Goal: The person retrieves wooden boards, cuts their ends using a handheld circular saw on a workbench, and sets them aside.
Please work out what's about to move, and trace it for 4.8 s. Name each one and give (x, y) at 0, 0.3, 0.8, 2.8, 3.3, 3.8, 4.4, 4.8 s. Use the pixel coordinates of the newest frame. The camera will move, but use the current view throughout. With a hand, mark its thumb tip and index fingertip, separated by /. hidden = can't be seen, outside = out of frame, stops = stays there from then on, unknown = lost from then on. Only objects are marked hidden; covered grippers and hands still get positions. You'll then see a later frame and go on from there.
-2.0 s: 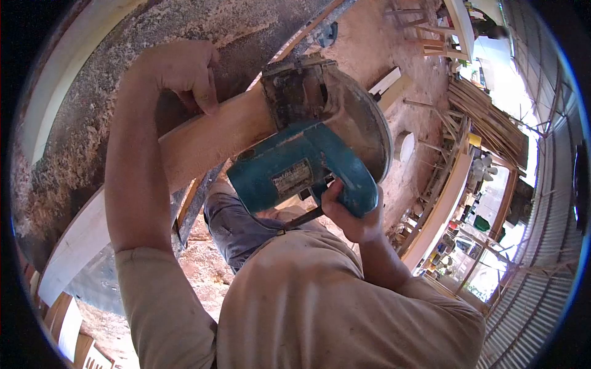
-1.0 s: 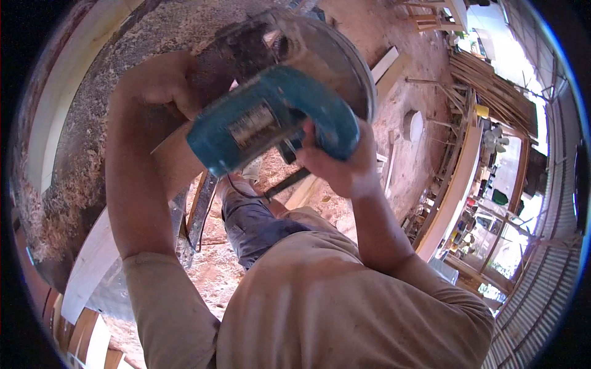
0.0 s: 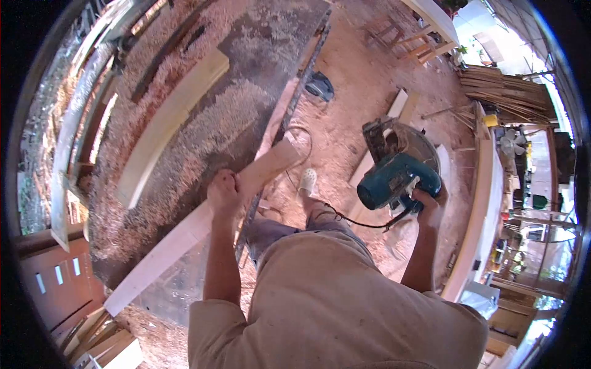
teal handheld circular saw: (399, 168) (380, 77) (314, 17) (306, 10) stops
long tapered pale wooden board: (201, 223) (198, 225) (197, 235) (361, 96) (371, 68) (382, 31) outside outside
left hand: (237, 171)/(232, 175) (230, 167)/(227, 179) (224, 173)/(222, 181) (451, 63)/(403, 35) outside outside outside outside
right hand: (416, 188)/(421, 173) (393, 100)/(389, 90) (325, 32)/(324, 32) (428, 106)/(419, 100) (430, 92)/(421, 88) (448, 44)/(438, 40) outside outside

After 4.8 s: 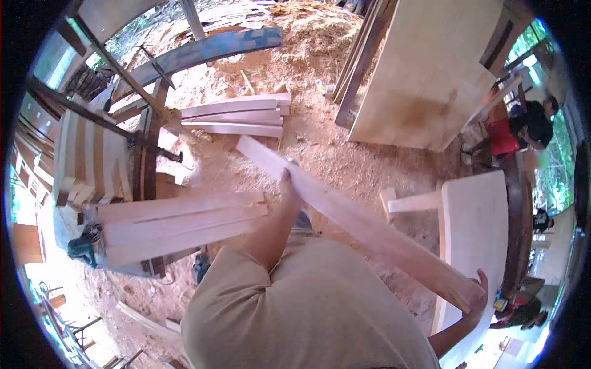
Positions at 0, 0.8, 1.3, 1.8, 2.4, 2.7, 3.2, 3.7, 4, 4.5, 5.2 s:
long tapered pale wooden board: (356, 221) (271, 94) (249, 113) (232, 100) (229, 133) (229, 133) (229, 133) (229, 133) hidden hidden hidden
long tapered wooden board with dark-stained edge: (180, 242) (180, 242) (180, 242) (180, 242) (180, 242) (180, 242) (180, 242) (181, 253) (182, 300) (169, 320) (143, 309)
left hand: (283, 167)/(300, 163) (260, 85)/(271, 85) (281, 184)/(284, 186) (350, 212)/(355, 215) (343, 242)/(348, 243) (355, 261)/(359, 262) (321, 296)/(327, 295) (284, 358)/(290, 358) (220, 358)/(226, 356) (173, 348)/(183, 339) (115, 329)/(123, 324)
right hand: (475, 292)/(481, 269) (334, 75)/(331, 67) (313, 102)/(313, 98) (268, 79)/(266, 80) (351, 127)/(353, 126) (305, 137)/(310, 136) (145, 257)/(135, 250) (142, 284)/(133, 281) (154, 346)/(141, 337) unknown

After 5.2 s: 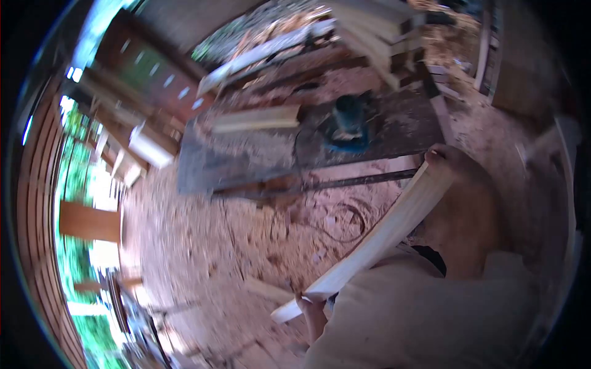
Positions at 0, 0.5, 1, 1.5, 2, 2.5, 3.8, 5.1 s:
teal handheld circular saw: (349, 125) (349, 125) (349, 125) (349, 125) (343, 121) (256, 221) (230, 199) (229, 202)
long tapered wooden board with dark-stained edge: (379, 240) (302, 223) (273, 204) (244, 180) (242, 177) (253, 174) (253, 185) (256, 183)
left hand: (300, 291)/(311, 284) (249, 188)/(252, 186) (233, 168)/(226, 169) (233, 158)/(229, 158) (231, 153)/(225, 157) (235, 158)/(233, 155) (248, 171)/(255, 169) (244, 170)/(253, 167)
right hand: (427, 157)/(427, 158) (401, 275)/(407, 269) (315, 236)/(322, 239) (309, 192)/(305, 195) (359, 136)/(359, 132) (253, 238)/(270, 236) (222, 215)/(229, 216) (222, 217)/(226, 220)

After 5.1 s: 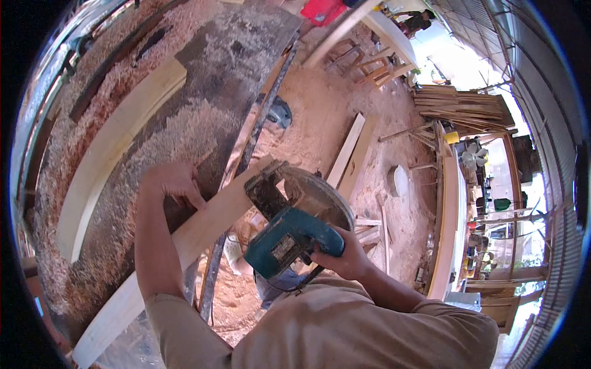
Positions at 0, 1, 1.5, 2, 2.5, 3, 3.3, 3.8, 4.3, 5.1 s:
teal handheld circular saw: (295, 226) (296, 222) (295, 222) (293, 221) (291, 217) (289, 214) (288, 214) (288, 212) (286, 210) (282, 206)
left hand: (201, 207)/(195, 194) (198, 207)/(188, 185) (199, 205)/(190, 191) (198, 206)/(189, 188) (199, 206)/(190, 182) (199, 209)/(191, 187) stops
right hand: (313, 253)/(318, 244) (313, 250)/(317, 241) (311, 250)/(317, 243) (310, 249)/(314, 242) (308, 249)/(313, 241) (305, 246)/(310, 239) (304, 246)/(309, 239) (306, 246)/(311, 239) (303, 245)/(308, 237) (297, 243)/(305, 234)

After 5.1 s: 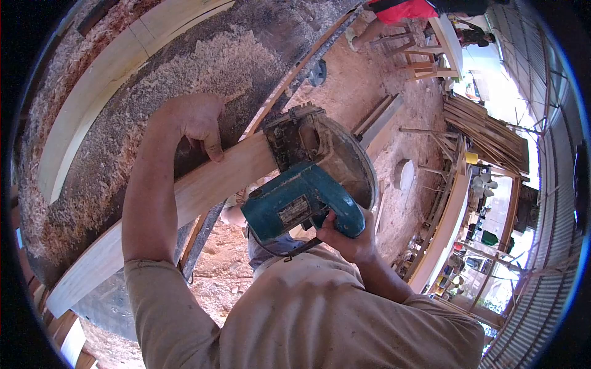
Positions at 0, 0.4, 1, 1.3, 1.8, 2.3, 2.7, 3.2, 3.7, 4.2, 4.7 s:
teal handheld circular saw: (310, 180) (310, 177) (309, 174) (309, 171) (307, 166) (305, 161) (304, 160) (302, 157) (304, 154) (304, 151) (301, 135)
right hand: (319, 229)/(329, 220) (319, 226)/(329, 218) (321, 223)/(330, 216) (321, 219)/(330, 212) (321, 215)/(330, 207) (320, 209)/(330, 198) (318, 211)/(326, 201) (319, 204)/(328, 196) (318, 203)/(326, 194) (315, 198)/(325, 188) (307, 181)/(316, 163)

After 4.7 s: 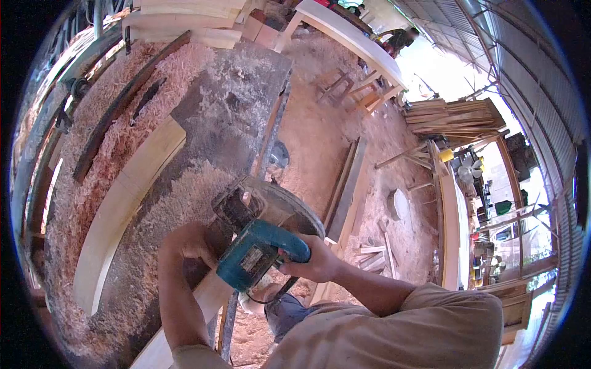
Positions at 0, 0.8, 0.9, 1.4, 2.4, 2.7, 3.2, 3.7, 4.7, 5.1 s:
teal handheld circular saw: (266, 235) (377, 275) (389, 277) (400, 280) (398, 278) (401, 283) stops
long tapered wooden board with dark-stained edge: (205, 300) (193, 303) (175, 309) (176, 314) hidden (173, 275) (204, 280) (198, 277) (204, 300) (212, 306)
left hand: (213, 263)/(212, 244) (140, 318)/(127, 329) (138, 355)/(141, 368) (137, 342)/(145, 347) unknown
right hand: (282, 265)/(284, 251) (382, 289)/(378, 277) (391, 292)/(388, 278) (394, 307)/(390, 289) (388, 313)/(386, 293) (389, 312)/(386, 296) (392, 310)/(390, 295) (393, 315)/(393, 298) (392, 320)/(392, 299) (393, 322)/(392, 307)

